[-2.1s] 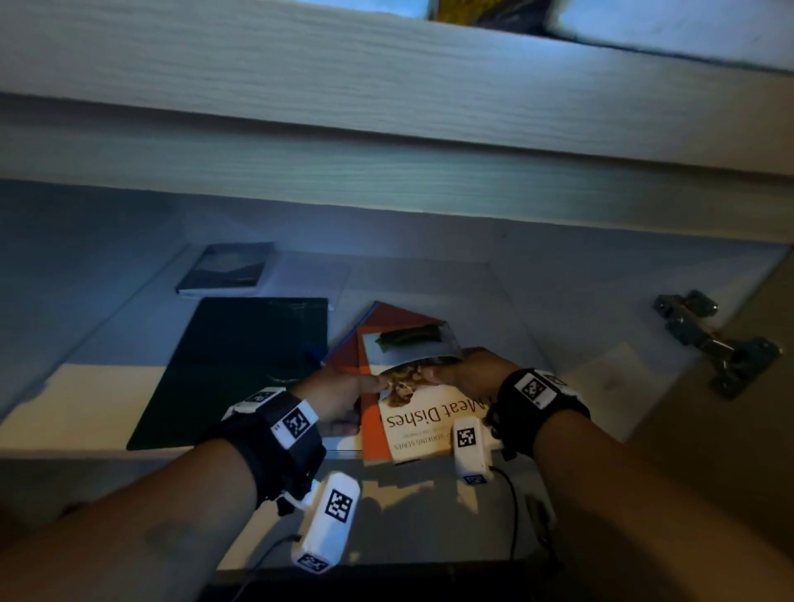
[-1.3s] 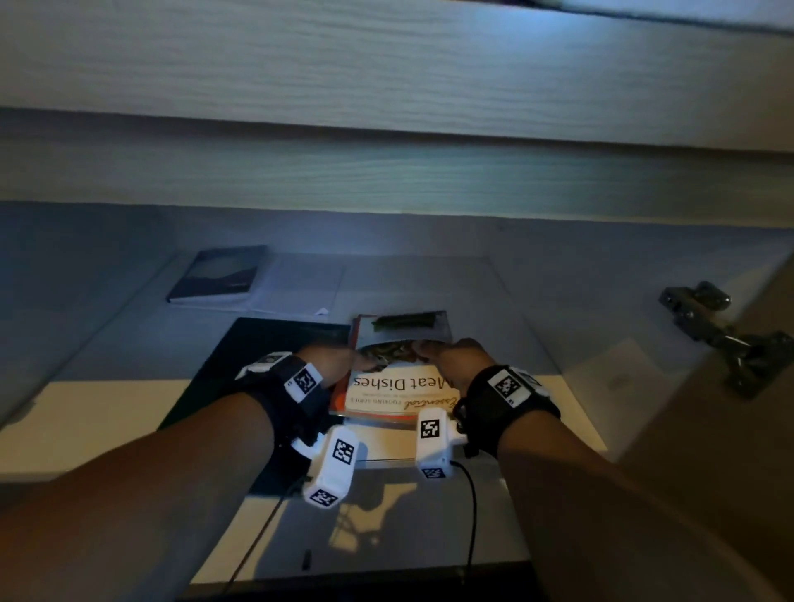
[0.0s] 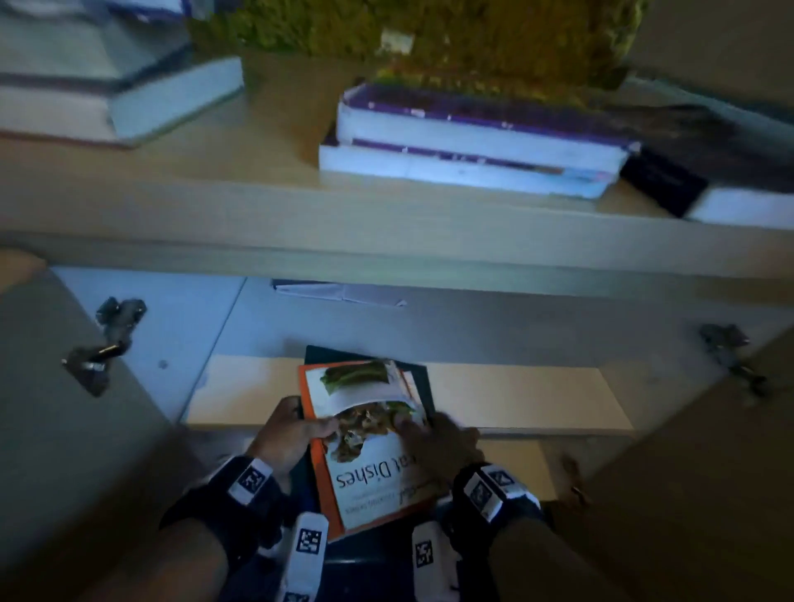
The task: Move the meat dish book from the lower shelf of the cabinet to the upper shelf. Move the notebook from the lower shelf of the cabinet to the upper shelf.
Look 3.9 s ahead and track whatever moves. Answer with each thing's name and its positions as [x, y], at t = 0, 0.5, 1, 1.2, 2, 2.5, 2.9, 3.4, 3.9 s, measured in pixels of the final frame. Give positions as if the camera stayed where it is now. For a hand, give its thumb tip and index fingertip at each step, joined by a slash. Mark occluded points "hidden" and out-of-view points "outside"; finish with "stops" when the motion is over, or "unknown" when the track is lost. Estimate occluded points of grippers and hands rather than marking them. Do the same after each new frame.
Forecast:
Meat Dishes cookbook: [372, 441] outside outside outside [483, 58] stops
orange Constitution booklet: [318, 459] hidden outside outside outside stops
dark green folder with blue picture cover: [385, 536] hidden hidden outside [452, 129] stops
blue spiral notebook: [360, 294] [360, 294] [360, 294] [360, 294] [360, 294] [360, 294] [360, 294] [400, 364] [376, 392]
notebook with mountain cover: [295, 284] [295, 284] [295, 284] [295, 284] [295, 284] [295, 284] [321, 270] [338, 334] [325, 365]
right hand: [394, 412]/[417, 424] [422, 480]/[451, 437] outside outside [564, 99]/[557, 114] [412, 367]/[419, 336] [408, 382]/[411, 342] [433, 356]/[449, 351] [413, 372]/[422, 372]

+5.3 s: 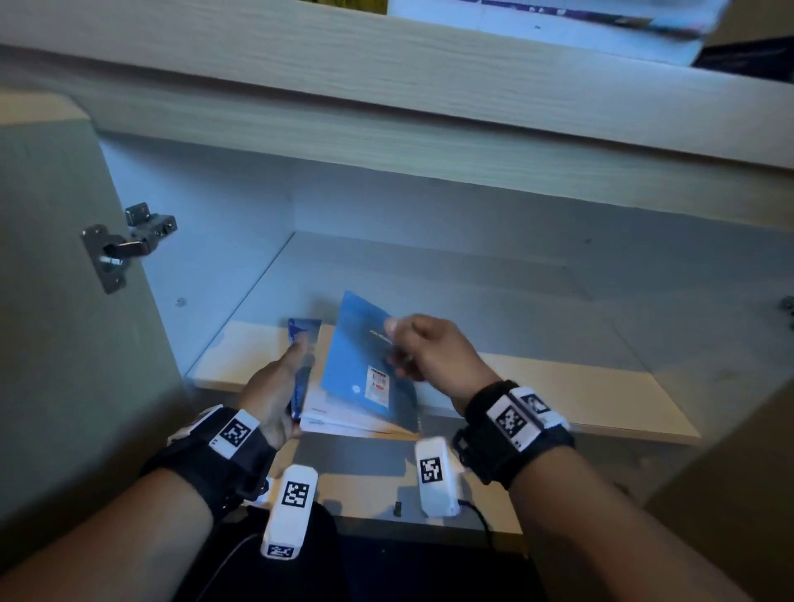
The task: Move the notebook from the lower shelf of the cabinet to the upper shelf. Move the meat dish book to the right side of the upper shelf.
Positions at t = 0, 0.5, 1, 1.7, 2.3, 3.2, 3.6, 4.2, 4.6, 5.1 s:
blue spiral notebook: [366, 370] [456, 211] hidden outside outside outside outside outside outside outside
notebook with mountain cover: [301, 354] [331, 132] hidden outside outside hidden hidden hidden hidden hidden

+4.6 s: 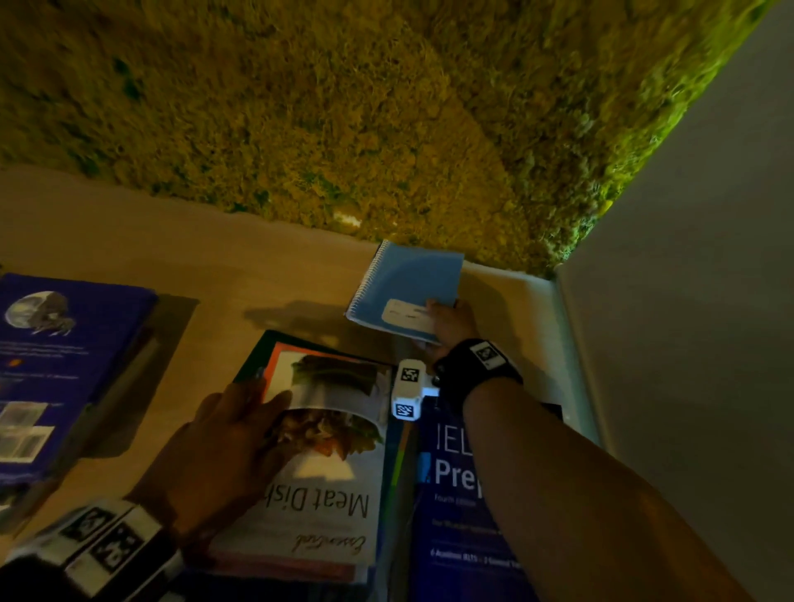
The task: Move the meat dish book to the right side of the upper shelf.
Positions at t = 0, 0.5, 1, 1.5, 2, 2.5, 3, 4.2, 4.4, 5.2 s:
Meat Dishes cookbook: [319, 457] [329, 439] [348, 438] [456, 353] [388, 473] [332, 470] [304, 518] [307, 412] [376, 388] [271, 263]
orange Constitution booklet: [273, 366] [273, 366] [263, 482] [307, 451] [284, 471] [290, 590] [375, 564] [214, 384] [242, 381] [228, 203]
blue spiral notebook: [407, 292] [377, 303] stops
left hand: [306, 456]/[293, 386] [328, 465]/[297, 388] [291, 437]/[293, 397] [259, 446]/[264, 402] [284, 450]/[303, 390] [295, 447]/[338, 382] [310, 514]/[372, 455] [227, 341]/[247, 339] [184, 319]/[219, 328] [240, 282]/[243, 261]
right hand: [422, 303]/[425, 302] [381, 398]/[390, 416] [398, 432]/[392, 430] [502, 365]/[494, 367] [441, 414]/[431, 421] [375, 429]/[364, 434] [375, 473]/[371, 461] [339, 391]/[342, 364] [411, 371]/[406, 346] [305, 393]/[320, 351]

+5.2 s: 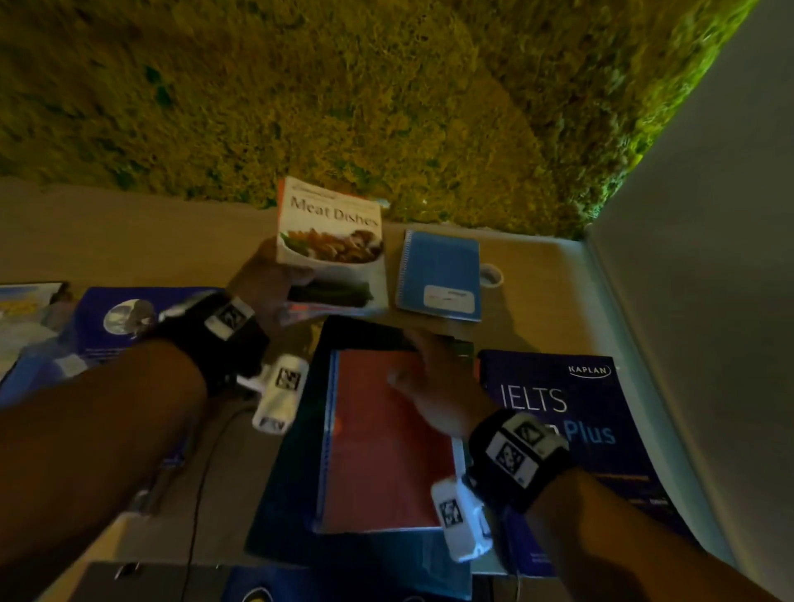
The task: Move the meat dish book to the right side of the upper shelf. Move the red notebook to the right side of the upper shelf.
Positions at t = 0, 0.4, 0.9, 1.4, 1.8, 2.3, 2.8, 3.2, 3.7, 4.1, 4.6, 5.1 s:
orange Constitution booklet: [282, 199] [288, 218] [278, 248] stops
red notebook: [382, 441] [382, 441] [384, 443] [383, 372] [366, 381] [338, 406] [371, 476] [293, 405] [319, 329] [353, 321] [355, 339] [365, 340]
white notebook with cartoon pictures: hidden hidden hidden [445, 355] [439, 367] [481, 304] [345, 390] [363, 389] [452, 347] [476, 308] [415, 334] [492, 278]
left hand: [308, 272]/[303, 252] [316, 270]/[306, 272] [371, 417]/[356, 344] [345, 318]/[347, 287] [323, 340]/[327, 315] [303, 360]/[311, 348] [284, 355]/[316, 363] [320, 334]/[317, 317] [276, 288]/[285, 284] [294, 279]/[309, 270] [355, 303]/[371, 293] [331, 338]/[331, 329]
right hand: [386, 367]/[388, 329] [382, 395]/[392, 347] [390, 378]/[401, 338] [434, 377]/[428, 375] [446, 379]/[432, 382] [538, 309]/[528, 315] [341, 412]/[343, 396] [364, 374]/[390, 335] [484, 333]/[471, 323] [511, 301]/[496, 285] [451, 328]/[440, 305] [532, 284]/[507, 274]

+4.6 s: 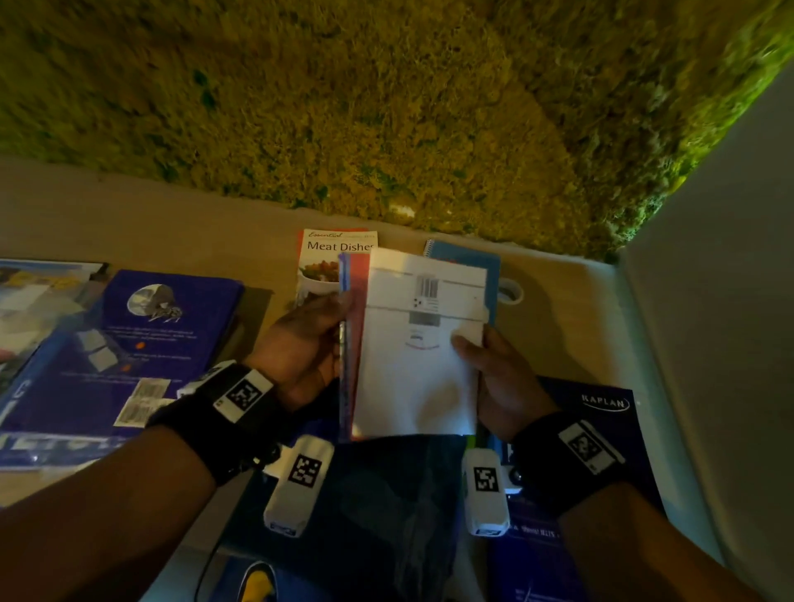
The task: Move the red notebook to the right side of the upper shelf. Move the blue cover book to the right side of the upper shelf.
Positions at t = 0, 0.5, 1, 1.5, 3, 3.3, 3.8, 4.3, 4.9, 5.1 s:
red notebook: [352, 341] [363, 345] [356, 384] [307, 344] [417, 207] [428, 243] [423, 252] stops
white notebook with cartoon pictures: [419, 344] [503, 294] [440, 345] [367, 355] [462, 251] [464, 282] stops
dark green folder with blue picture cover: [366, 490] [366, 490] [366, 490] [366, 490] [366, 490] [366, 490] [366, 490] [360, 465] [368, 386] [362, 298]
left hand: [357, 306]/[375, 298] [327, 338]/[327, 329] [313, 353]/[303, 377] [355, 340]/[338, 296] [448, 239]/[432, 239] [447, 281]/[425, 259] [456, 302]/[440, 280] [358, 373]/[343, 332] [285, 353]/[284, 341] [306, 321]/[315, 275]
right hand: [455, 341]/[449, 317] [545, 303]/[521, 291] [480, 325]/[466, 314] [393, 339]/[397, 318] [487, 270]/[490, 260] [477, 296]/[482, 300] [486, 302]/[491, 297] [484, 307]/[484, 310] [387, 425]/[401, 425] [314, 376]/[355, 319]

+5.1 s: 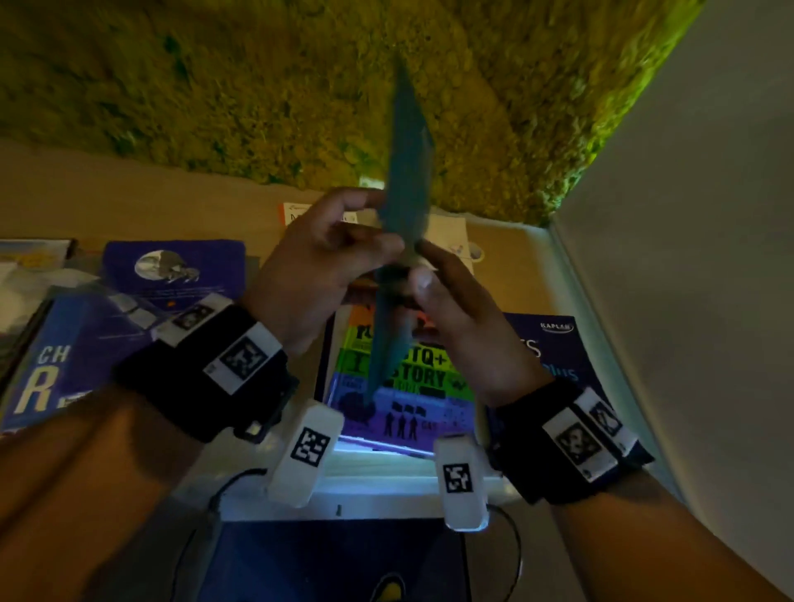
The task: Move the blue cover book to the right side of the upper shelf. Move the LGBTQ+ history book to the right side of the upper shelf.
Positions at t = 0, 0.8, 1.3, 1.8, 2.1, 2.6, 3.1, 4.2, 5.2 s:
dark green folder with blue picture cover: [399, 236] [407, 351] [391, 348] [401, 323] [399, 313] [480, 337] [518, 365] [517, 319] [523, 269]
rainbow LGBTQ+ History book: [399, 379] [373, 369] [337, 364] [394, 426] [385, 400] [372, 365] [376, 364] [364, 333] [364, 333]
left hand: [393, 236]/[396, 202] [381, 335]/[359, 349] [332, 341]/[334, 344] [346, 331]/[351, 329] unknown
right hand: [414, 270]/[410, 245] [481, 358]/[473, 345] [458, 353]/[452, 341] [466, 315]/[460, 318] [468, 306]/[460, 305] [543, 331]/[535, 329] [580, 354]/[583, 350] [590, 309]/[586, 307] [540, 314]/[536, 308]

